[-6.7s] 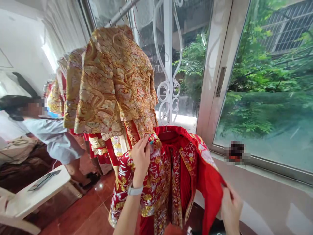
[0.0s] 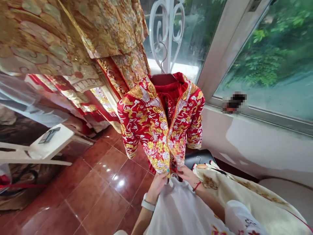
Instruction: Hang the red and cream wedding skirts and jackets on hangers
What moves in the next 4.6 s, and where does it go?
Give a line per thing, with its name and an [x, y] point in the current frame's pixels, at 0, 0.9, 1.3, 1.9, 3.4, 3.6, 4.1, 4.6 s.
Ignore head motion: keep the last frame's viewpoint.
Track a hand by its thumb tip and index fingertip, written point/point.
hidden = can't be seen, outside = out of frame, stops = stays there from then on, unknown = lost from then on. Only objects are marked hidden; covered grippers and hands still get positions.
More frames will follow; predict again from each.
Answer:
left hand: [168, 173]/[167, 164] [168, 174]/[168, 166] [167, 173]/[165, 165] [166, 165]/[164, 159] [167, 169]/[167, 163] [166, 168]/[165, 162] stops

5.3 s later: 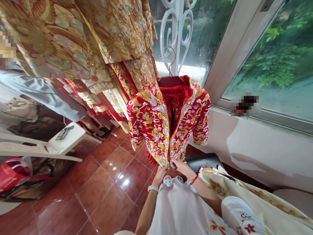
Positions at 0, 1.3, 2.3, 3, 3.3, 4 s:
left hand: [168, 166]/[169, 163] [168, 164]/[168, 162] [171, 157]/[171, 155] [172, 143]/[171, 144] [171, 140]/[170, 141] [153, 133]/[151, 131]

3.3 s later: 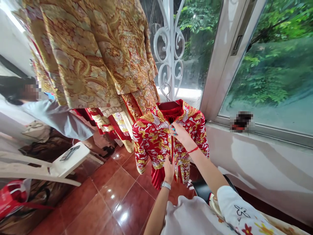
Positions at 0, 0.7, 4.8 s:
wooden hanger with black arms: hidden [217, 191] [188, 161]
left hand: [173, 158]/[172, 159] [155, 151]/[153, 149] unknown
right hand: [168, 124]/[173, 128] [190, 107]/[190, 111] [187, 155]/[191, 162]

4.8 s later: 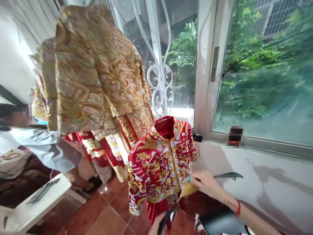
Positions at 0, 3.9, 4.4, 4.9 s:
wooden hanger with black arms: [190, 187] [162, 128] stops

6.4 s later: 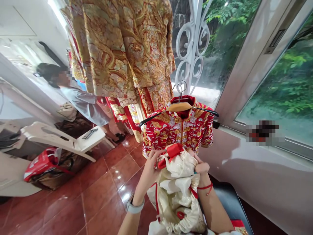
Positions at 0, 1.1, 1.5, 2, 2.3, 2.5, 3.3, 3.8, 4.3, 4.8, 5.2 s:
cream skirt with red trim: [177, 189] [184, 183] [168, 171] [161, 173] [174, 167] [177, 164] [180, 163] [167, 159] [167, 148] [175, 154] [174, 153]
left hand: [162, 166]/[165, 155] [164, 160]/[166, 147] [162, 154]/[158, 140] [142, 148]/[143, 148] unknown
right hand: [193, 166]/[190, 161] [202, 157]/[208, 158] [189, 172]/[189, 160] [200, 160]/[199, 157] [210, 137]/[215, 123] [209, 139]/[212, 120] [208, 123]/[210, 106] [205, 115]/[201, 111] [214, 114]/[210, 109] [206, 119]/[204, 113] [205, 118]/[201, 112]

